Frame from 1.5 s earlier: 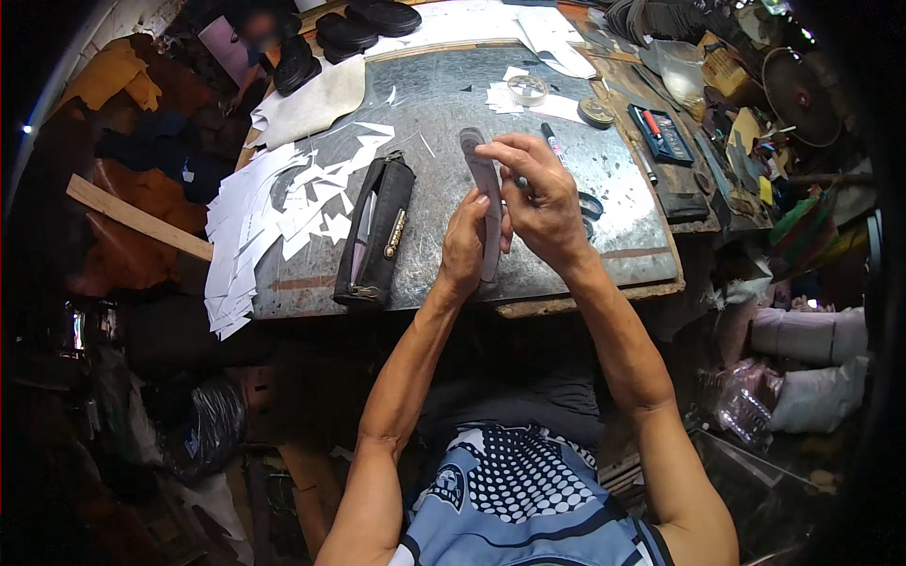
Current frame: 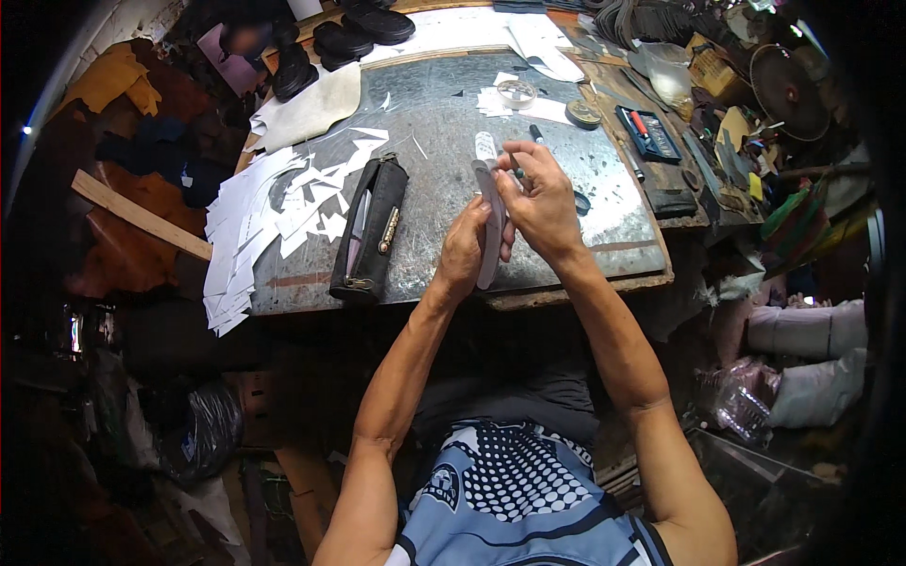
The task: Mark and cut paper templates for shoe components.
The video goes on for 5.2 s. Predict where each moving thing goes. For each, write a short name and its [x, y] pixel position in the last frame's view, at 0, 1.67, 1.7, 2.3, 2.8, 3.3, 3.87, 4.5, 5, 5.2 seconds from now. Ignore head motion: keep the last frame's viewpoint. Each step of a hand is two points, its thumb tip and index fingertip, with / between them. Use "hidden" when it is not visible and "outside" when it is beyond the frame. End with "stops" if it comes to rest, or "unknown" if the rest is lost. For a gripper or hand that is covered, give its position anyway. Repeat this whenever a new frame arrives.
white curved paper template with writing: [490, 212] [505, 238] [505, 239] [502, 225] [498, 229] [474, 163] [467, 182] [461, 178] [450, 170] [450, 174]
white curved paper strip: hidden [547, 137] [546, 139] [524, 159] hidden hidden hidden hidden hidden hidden
green craft knife: [518, 173] [605, 102] [602, 105] [562, 119] [544, 146] [553, 163] [532, 194] [524, 198] [518, 207] [519, 210]
left hand: [484, 202]/[509, 202] [505, 213]/[528, 222] [505, 213]/[529, 222] [505, 212]/[522, 221] [499, 206]/[521, 217] [477, 167]/[495, 159] [460, 176]/[478, 167] [457, 173]/[472, 160] [460, 170]/[466, 158] [459, 176]/[466, 167]
right hand: [499, 173]/[499, 164] [573, 93]/[565, 82] [571, 98]/[562, 86] [538, 120]/[530, 112] [517, 149]/[510, 145] [524, 154]/[512, 139] [505, 187]/[493, 175] [497, 191]/[488, 178] [490, 200]/[482, 184] [492, 202]/[484, 185]

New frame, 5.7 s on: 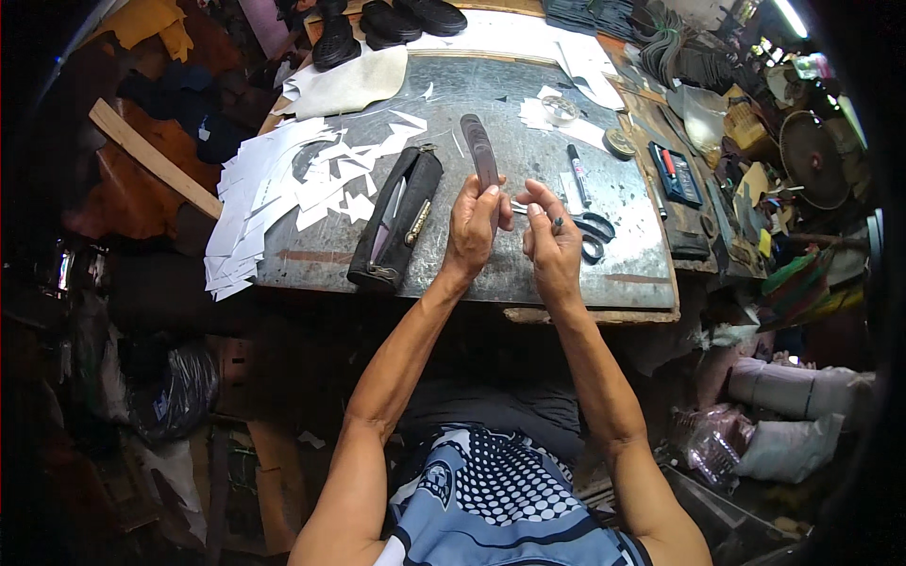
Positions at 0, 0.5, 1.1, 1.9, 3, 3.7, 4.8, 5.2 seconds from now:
white curved paper template with writing: [484, 167] [508, 172] [516, 178] [515, 180] [521, 179] [524, 171] [512, 201] [506, 201]
white curved paper strip: hidden hidden hidden hidden hidden [524, 198] [523, 236] [534, 236]
green craft knife: [556, 224] [558, 181] [557, 195] [560, 194] [561, 197] [559, 191] [590, 184] [587, 184]
left hand: [492, 186]/[505, 180] [505, 193]/[525, 195] [508, 201]/[526, 207] [510, 205]/[528, 206] [513, 200]/[531, 207] [516, 205]/[533, 209] [515, 196]/[529, 204] [508, 194]/[519, 203]
right hand: [533, 208]/[527, 186] [533, 171]/[522, 146] [533, 187]/[521, 175] [535, 183]/[525, 174] [534, 188]/[527, 196] [527, 185]/[530, 174] [556, 183]/[553, 187] [553, 189]/[551, 190]

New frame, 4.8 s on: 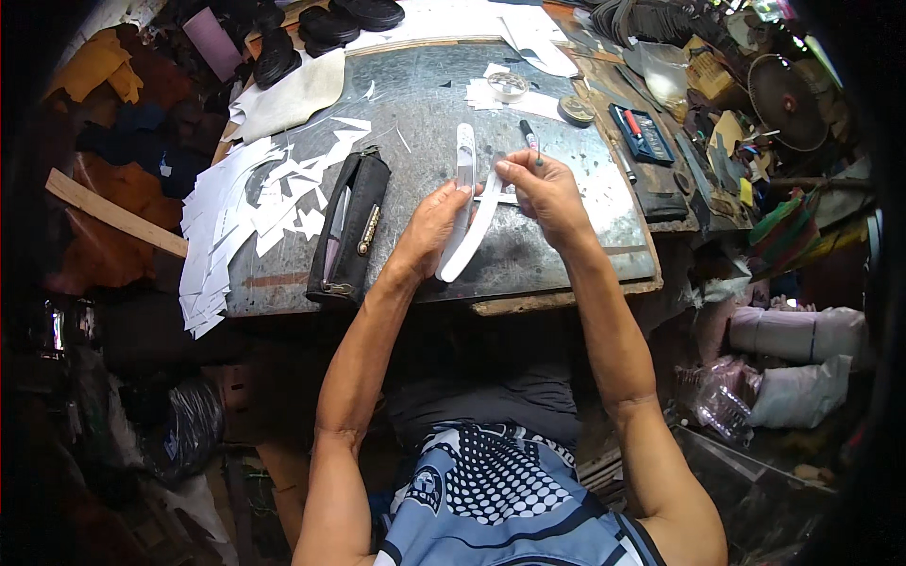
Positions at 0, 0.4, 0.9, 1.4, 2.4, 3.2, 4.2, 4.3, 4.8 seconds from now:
white curved paper template with writing: [463, 191] [455, 194] [454, 169] [471, 154] [483, 152] [490, 159] stops
white curved paper strip: [478, 226] [493, 223] [564, 386] [538, 361] [538, 361] [538, 361] [454, 319] [447, 320] [467, 336]
green craft knife: [539, 161] [539, 161] [725, 279] [658, 212] [518, 135] [560, 167] [579, 145] stops
black marker pen: [528, 134] [528, 134] [528, 134] [528, 134] [492, 131] [493, 140] stops
blue-handled scissors: [507, 198] [507, 198] [507, 198] [507, 198] [507, 198] [507, 198] [535, 214] [556, 230] [504, 357]
left hand: [466, 185]/[484, 190] [460, 183]/[475, 190] [463, 160]/[472, 169] [475, 142]/[470, 150] [482, 143]/[448, 100] [467, 350]/[515, 220] [461, 273]/[481, 276] [457, 274]/[474, 270] [463, 297]/[479, 308]
right hand: [505, 164]/[504, 169] [507, 170]/[505, 172] [646, 376]/[644, 357] [592, 192]/[586, 184] [512, 142]/[509, 130] [555, 177]/[554, 163] [572, 225]/[562, 203] [584, 241]/[575, 214] [490, 401]/[489, 353]

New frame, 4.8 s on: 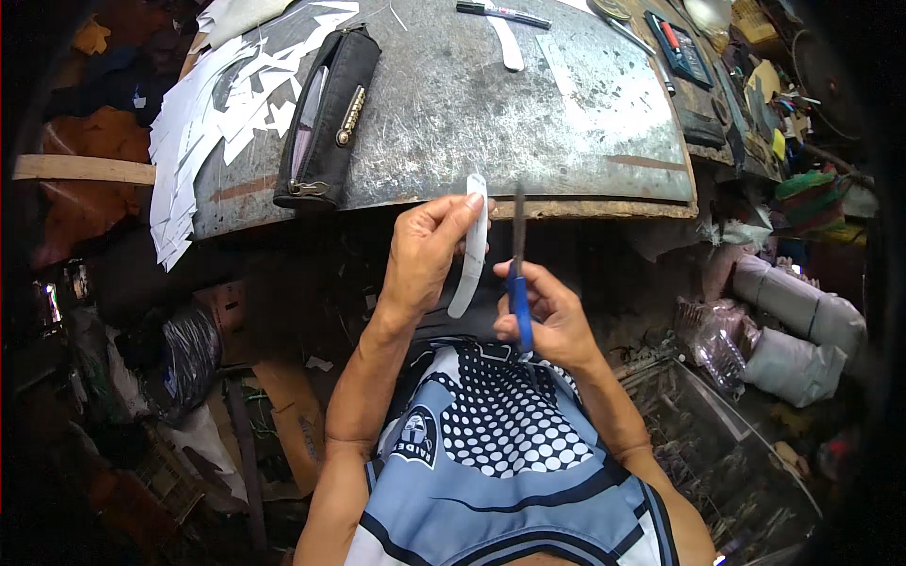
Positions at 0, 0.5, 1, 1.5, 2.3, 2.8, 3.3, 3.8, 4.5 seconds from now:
white curved paper strip: [473, 248] [457, 265] [455, 251] [453, 263] [460, 251] stops
blue-handled scissors: [517, 276] [489, 283] [488, 278] [481, 268] stops
left hand: [470, 199]/[488, 212] [458, 242]/[475, 247] [456, 239]/[466, 239] [454, 225]/[461, 234] [456, 219]/[465, 224] [457, 222]/[467, 225] unknown
right hand: [497, 328]/[498, 267] [479, 333]/[473, 280] [476, 330]/[473, 276] [471, 321]/[468, 265] [468, 311]/[470, 258] [469, 312]/[471, 260] [468, 311]/[473, 260] stops

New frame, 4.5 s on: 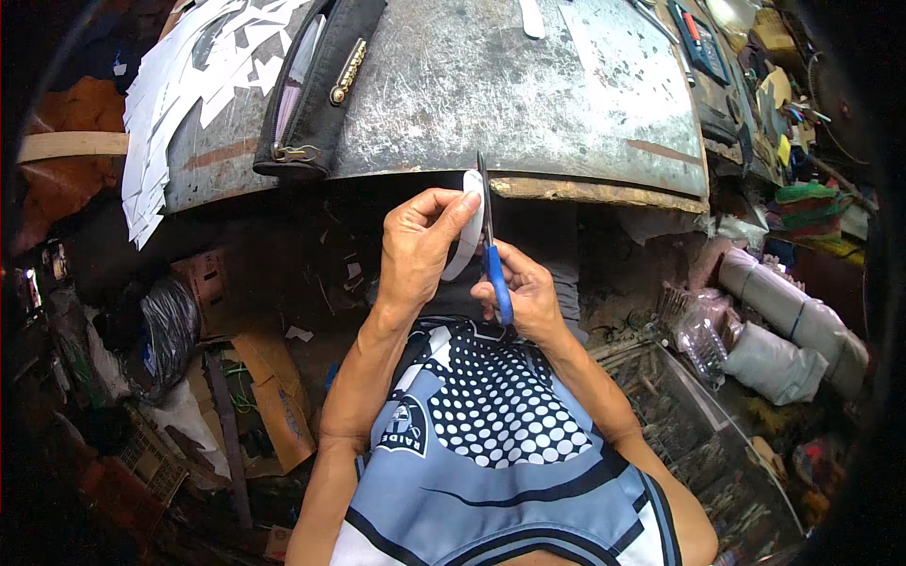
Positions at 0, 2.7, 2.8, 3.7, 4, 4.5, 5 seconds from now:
white curved paper strip: [469, 229] [462, 232] [462, 230] [470, 222] [472, 219] [472, 219] [475, 194]
blue-handled scissors: [490, 246] [504, 256] [503, 256] [500, 253] [502, 258] [500, 264] [665, 173]
left hand: [471, 198]/[478, 205] [480, 209]/[475, 223] [479, 207]/[475, 223] unknown
right hand: [471, 292]/[475, 243] [488, 312]/[488, 268] [486, 312]/[486, 268] [483, 308]/[486, 266] [484, 311]/[487, 272] [487, 315]/[491, 280] [658, 222]/[672, 162]

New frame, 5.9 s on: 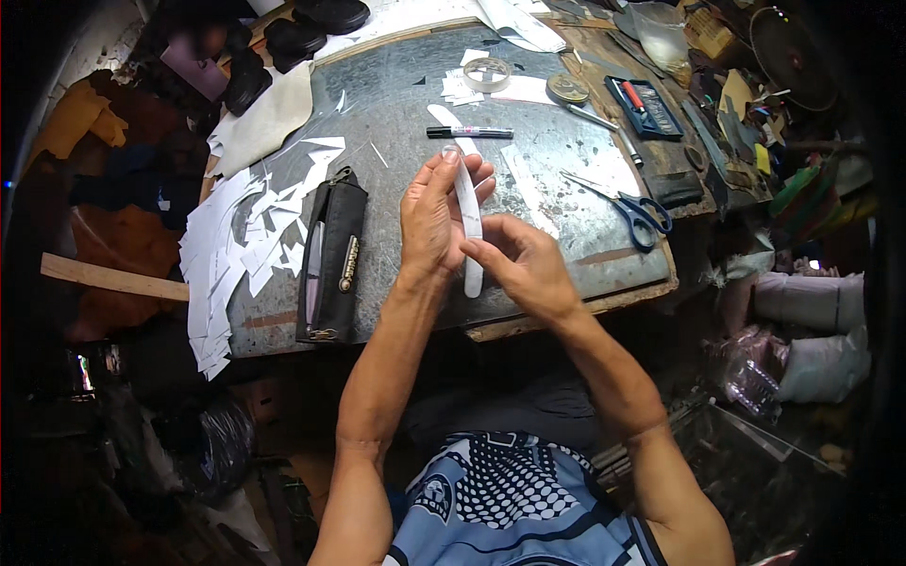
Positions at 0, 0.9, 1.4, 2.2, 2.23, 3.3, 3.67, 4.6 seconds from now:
white curved paper strip: [469, 219] [456, 199] [470, 153] [473, 150] [474, 150] [462, 139] stops
black marker pen: [470, 133] [470, 133] [470, 133] [487, 115] [490, 119] [517, 111] stops
clear plastic ruler: [525, 184] [525, 184] [525, 184] [525, 184] [525, 184] hidden hidden [521, 217]
left hand: [447, 157]/[459, 153] [427, 151]/[441, 156] [450, 105]/[453, 122] [457, 121]/[457, 131] [458, 121]/[457, 130] [481, 190]/[475, 153] [484, 191]/[472, 153] [479, 173]/[480, 151]
right hand: [475, 243]/[477, 230] [495, 241]/[490, 251] [496, 183]/[500, 185] [514, 129]/[518, 122] [515, 130]/[519, 123] [503, 120]/[494, 128] [528, 219]/[538, 192] [582, 267]/[557, 234]

